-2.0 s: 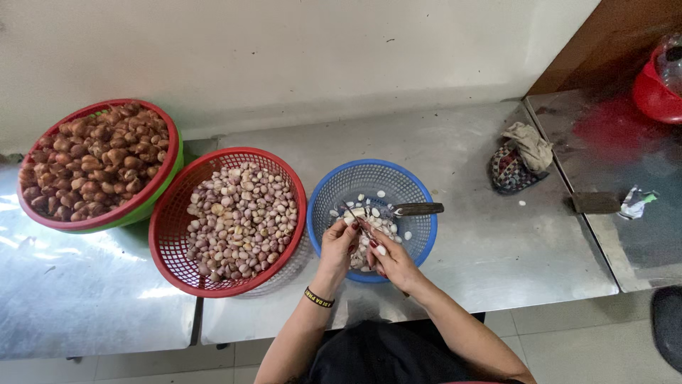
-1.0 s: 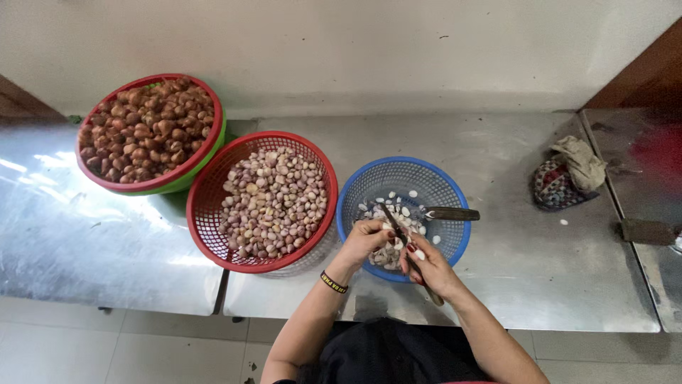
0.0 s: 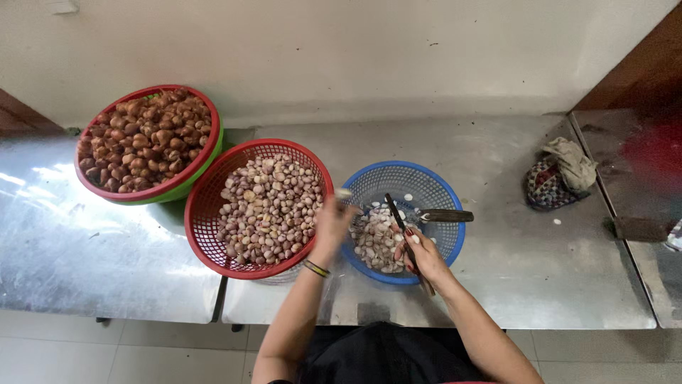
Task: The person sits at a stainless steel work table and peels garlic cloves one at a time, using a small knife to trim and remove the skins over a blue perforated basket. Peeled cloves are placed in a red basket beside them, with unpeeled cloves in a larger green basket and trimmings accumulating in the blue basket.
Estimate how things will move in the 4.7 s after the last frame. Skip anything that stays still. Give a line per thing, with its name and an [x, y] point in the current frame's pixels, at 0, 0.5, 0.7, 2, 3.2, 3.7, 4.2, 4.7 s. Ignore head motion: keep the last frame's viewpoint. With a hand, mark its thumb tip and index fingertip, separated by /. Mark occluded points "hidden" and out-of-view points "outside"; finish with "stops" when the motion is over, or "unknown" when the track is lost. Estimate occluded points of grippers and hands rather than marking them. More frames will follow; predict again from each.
small dark knife: [408, 242] [404, 243] [389, 240] [392, 238] [390, 245] [393, 240] stops
peeled garlic clove: hidden [309, 196] [359, 208] [380, 229] [373, 224] [377, 228] [378, 224] [382, 230]
left hand: [357, 201]/[348, 193] [322, 192]/[314, 179] [356, 211]/[361, 200] [385, 231]/[389, 227] [382, 225]/[384, 221] [383, 230]/[387, 227] [383, 226]/[387, 223] [389, 235]/[393, 234]
right hand: [406, 232]/[392, 228] [399, 236]/[387, 229] [389, 243]/[383, 218] [393, 244]/[389, 217] [392, 253]/[387, 228] [389, 244]/[386, 220] [398, 252]/[393, 227] [393, 249]/[390, 223]

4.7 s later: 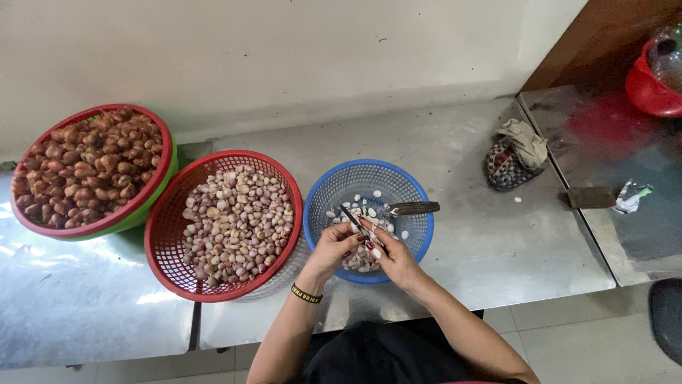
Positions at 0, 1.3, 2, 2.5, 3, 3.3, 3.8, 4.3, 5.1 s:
small dark knife: [370, 240] [376, 243] [375, 241] [380, 245] [376, 246] [387, 241] [384, 240] [366, 239] [366, 240]
peeled garlic clove: hidden hidden hidden hidden hidden hidden hidden [310, 211] [345, 217]
left hand: [363, 234]/[367, 232] [363, 223]/[369, 219] [369, 222]/[372, 222] [366, 223]/[369, 221] [375, 231]/[378, 229] [365, 234]/[366, 225] [236, 204]/[231, 206] [307, 206]/[314, 201] [347, 219]/[353, 210]
right hand: [369, 247]/[363, 221] [372, 244]/[364, 222] [372, 238]/[363, 227] [377, 241]/[374, 253] [375, 237]/[368, 243] [383, 225]/[378, 249] [380, 227]/[376, 249] [360, 238]/[357, 247] [367, 244]/[360, 222]

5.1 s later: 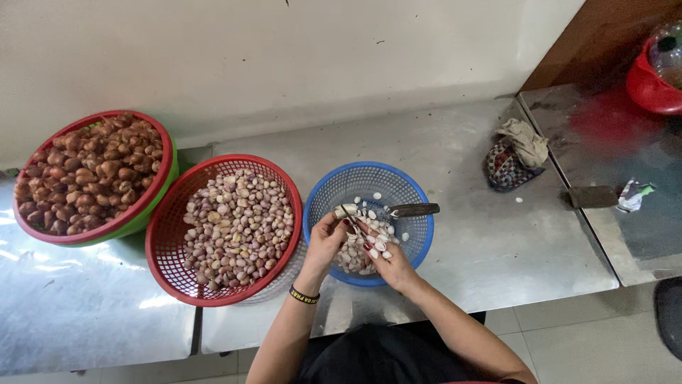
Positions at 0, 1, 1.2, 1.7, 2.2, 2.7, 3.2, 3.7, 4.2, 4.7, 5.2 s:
peeled garlic clove: [345, 220] [351, 227] stops
left hand: [347, 221]/[353, 212] [358, 230]/[361, 220] [363, 236]/[367, 226] [366, 231]/[367, 224] [360, 227]/[363, 223] [364, 232]/[366, 228] [367, 232]/[367, 230] [359, 226]/[363, 222] [358, 222]/[363, 221] [363, 229]/[366, 227] [361, 222]/[365, 221]
right hand: [368, 247]/[361, 224] [374, 257]/[368, 231] [376, 251]/[371, 227] [378, 251]/[370, 227] [377, 255]/[368, 238] [372, 246]/[363, 221] [372, 246]/[363, 225] [375, 253]/[364, 233] [372, 250]/[365, 225] [369, 246]/[361, 219] [374, 248]/[371, 256]

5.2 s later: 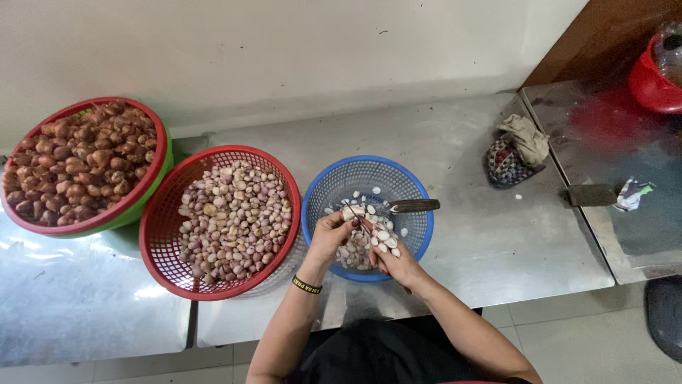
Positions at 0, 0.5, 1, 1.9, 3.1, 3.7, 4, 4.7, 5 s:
peeled garlic clove: hidden hidden hidden hidden [223, 216] [351, 219] [348, 219] [352, 224] [350, 217]
left hand: [360, 216]/[363, 216] [361, 224]/[364, 223] [357, 221]/[359, 221] [371, 233]/[372, 231] [240, 217]/[233, 212] [352, 219]/[359, 221] [349, 218]/[357, 212] [357, 219]/[362, 219] [350, 211]/[358, 208]
right hand: [372, 243]/[369, 251] [368, 242]/[360, 219] [372, 245]/[370, 255] [377, 242]/[375, 260] [378, 226]/[372, 245] [367, 244]/[361, 241] [366, 250]/[358, 238] [366, 238]/[360, 213] [368, 246]/[361, 224]

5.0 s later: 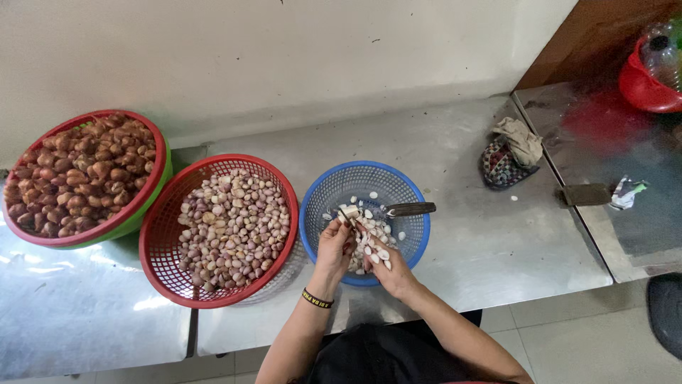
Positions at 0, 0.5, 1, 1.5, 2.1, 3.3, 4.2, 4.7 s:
small dark knife: [364, 242] [365, 239] [373, 247] [368, 239] [376, 248] [383, 241] [369, 243] [366, 243]
left hand: [348, 216]/[355, 212] [356, 225]/[363, 222] [351, 212]/[358, 210] [360, 223]/[368, 226] [356, 212]/[360, 214] [309, 211]/[306, 204] [346, 218]/[348, 210] [352, 228]/[353, 217]
right hand: [366, 250]/[359, 228] [370, 250]/[361, 222] [371, 243]/[369, 255] [367, 238]/[359, 221] [375, 240]/[371, 255] [378, 227]/[372, 247] [364, 237]/[361, 253] [365, 249]/[360, 248]

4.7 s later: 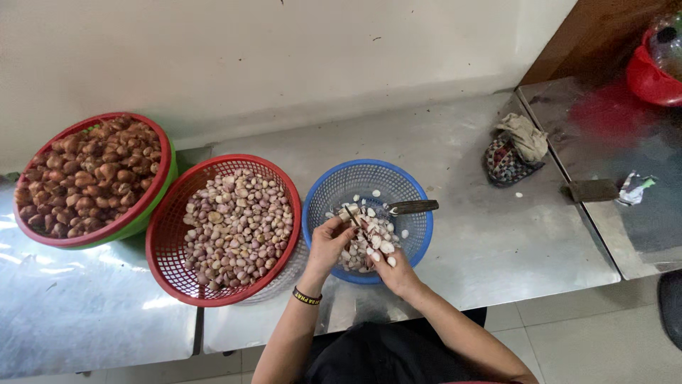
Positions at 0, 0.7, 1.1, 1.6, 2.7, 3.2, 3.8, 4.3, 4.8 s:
left hand: [355, 227]/[357, 216] [354, 225]/[358, 216] [352, 220]/[357, 216] [359, 221]/[363, 217] [366, 225]/[369, 225] [363, 215]/[365, 212] [364, 223]/[367, 222] stops
right hand: [369, 248]/[364, 247] [370, 254]/[366, 252] [368, 251]/[360, 237] [371, 246]/[363, 227] [369, 239]/[362, 240] [373, 241]/[370, 250] [365, 232]/[362, 236] [375, 242]/[373, 255] [370, 236]/[367, 252]

